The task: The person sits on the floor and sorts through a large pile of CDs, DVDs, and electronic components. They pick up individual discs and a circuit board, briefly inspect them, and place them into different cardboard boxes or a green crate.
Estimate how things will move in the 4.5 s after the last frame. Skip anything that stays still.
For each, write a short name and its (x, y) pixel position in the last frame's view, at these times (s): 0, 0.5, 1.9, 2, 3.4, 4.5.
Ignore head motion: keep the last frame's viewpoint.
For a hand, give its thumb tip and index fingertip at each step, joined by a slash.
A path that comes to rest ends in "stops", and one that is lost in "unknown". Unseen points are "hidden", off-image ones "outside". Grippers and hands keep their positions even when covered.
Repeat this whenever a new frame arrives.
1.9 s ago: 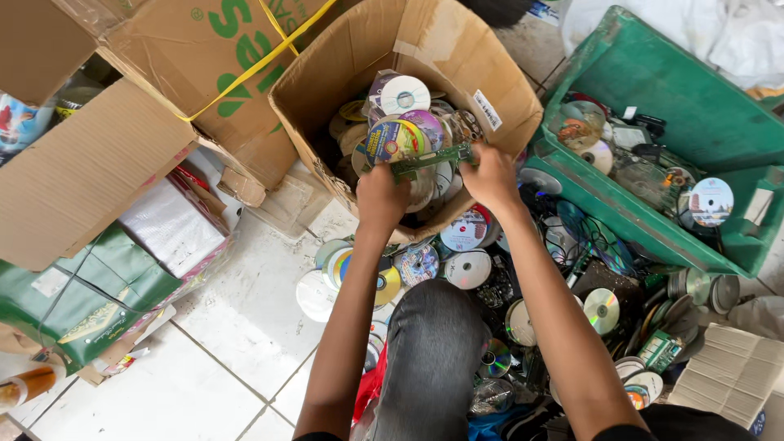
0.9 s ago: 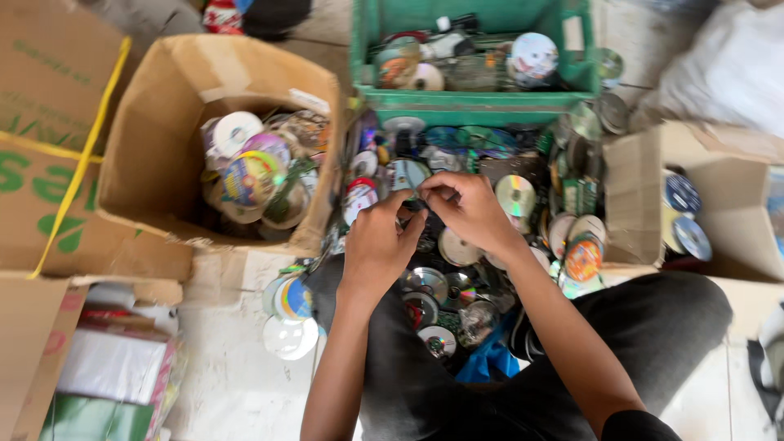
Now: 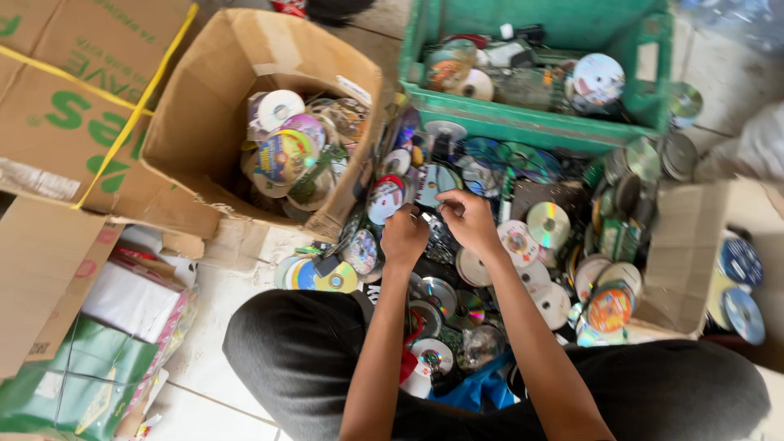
colorful Kamen Rider game disc: (385, 202) (388, 193) (660, 311) (663, 319) (614, 256) (601, 249)
left hand: (417, 219)/(417, 212) (370, 213)/(386, 216) (601, 338)/(687, 214) (610, 348)/(701, 228) (581, 314)/(595, 184) (579, 304)/(592, 185)
right hand: (446, 207)/(436, 198) (376, 190)/(377, 195) (674, 244)/(664, 261) (665, 246)/(662, 260) (599, 321)/(647, 193) (590, 309)/(642, 195)

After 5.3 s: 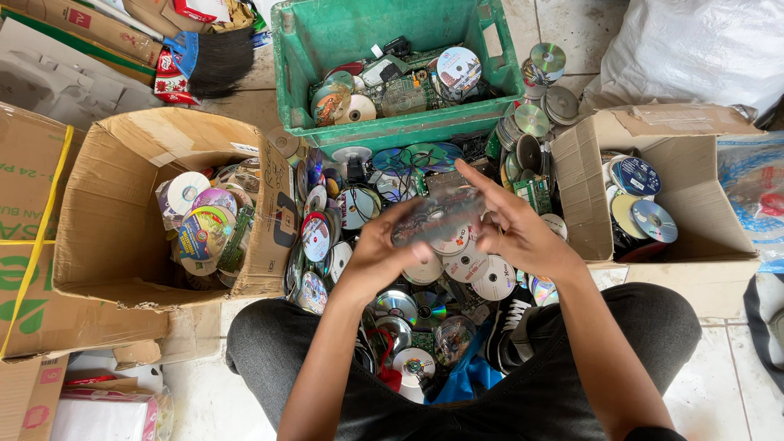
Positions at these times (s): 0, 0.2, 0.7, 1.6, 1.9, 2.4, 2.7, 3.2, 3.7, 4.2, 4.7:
colorful Kamen Rider game disc: (437, 217) (434, 211) (441, 211) (392, 141) (352, 103) (356, 116) (358, 109) stops
left hand: (431, 248)/(425, 194) (381, 194)/(462, 248) (457, 262)/(406, 165) (393, 174)/(355, 126) (349, 129)/(320, 96) (352, 130)/(340, 124) (334, 125)/(336, 117) (360, 221)/(362, 215) (351, 257)/(357, 255) (325, 250)/(320, 255) (318, 244)/(319, 245)
right hand: (477, 250)/(465, 168) (488, 204)/(464, 172) (493, 196)/(468, 163) (424, 146)/(422, 131) (378, 106)/(377, 89) (365, 118)/(371, 106) (380, 115)/(372, 110) (414, 221)/(403, 219) (373, 257)/(363, 255) (318, 226)/(312, 211) (338, 216)/(336, 209)

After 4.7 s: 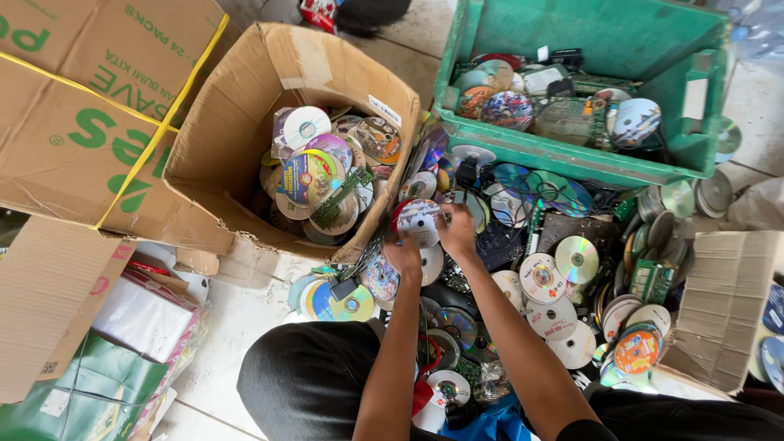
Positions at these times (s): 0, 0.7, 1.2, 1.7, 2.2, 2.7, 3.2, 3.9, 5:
pale Nusantara Tour & Travel disc: (419, 223) (712, 311) (722, 325) (677, 340) (686, 311) (671, 298) (674, 296) (690, 280) (762, 379)
left hand: (409, 233)/(406, 233) (680, 363)/(744, 249) (673, 345)/(694, 242) (648, 310)/(659, 266) (640, 296)/(640, 265) (623, 286)/(623, 262) (632, 286)/(639, 267) (645, 287)/(659, 257) (746, 370)/(733, 368)
right hand: (440, 214)/(441, 206) (701, 358)/outside (763, 368)/(776, 321) (754, 351)/(729, 338) (748, 341)/(748, 330) (733, 327)/(740, 313) (732, 325)/(748, 291) (751, 318)/(768, 283) outside

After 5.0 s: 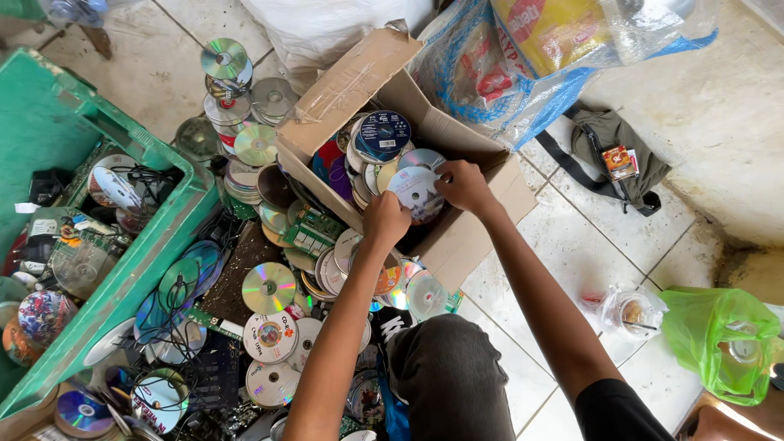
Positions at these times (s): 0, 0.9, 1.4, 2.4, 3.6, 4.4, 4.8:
pale Nusantara Tour & Travel disc: (415, 195) (401, 181) stops
red and blue motherboard driver disc: outside outside outside outside (161, 432) (203, 402) outside
left hand: (401, 207)/(399, 214) (233, 400)/(242, 381) outside outside outside (186, 436)/(184, 431) (253, 383)/(252, 382)
right hand: (439, 180)/(435, 168) (254, 337)/(234, 332) outside outside (181, 403)/(165, 395) (219, 375)/(212, 366) (170, 422)/(173, 403)

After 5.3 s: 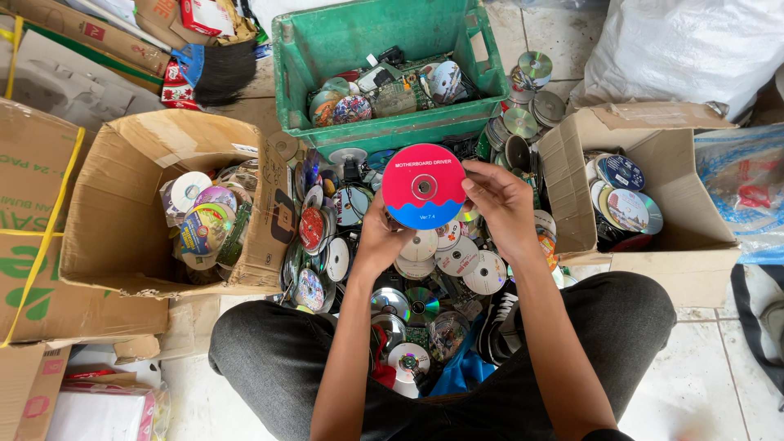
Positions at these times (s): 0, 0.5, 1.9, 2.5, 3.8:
red and blue motherboard driver disc: (424, 187) (402, 228) (435, 197) (659, 193) hidden
left hand: (419, 223)/(406, 178) (419, 265)/(370, 183) (444, 239)/(412, 157) (605, 232)/(633, 161) (482, 250)/(483, 243)
right hand: (465, 182)/(465, 162) (452, 235)/(454, 187) (454, 245)/(449, 151) (669, 192)/(662, 182) (552, 199)/(558, 204)

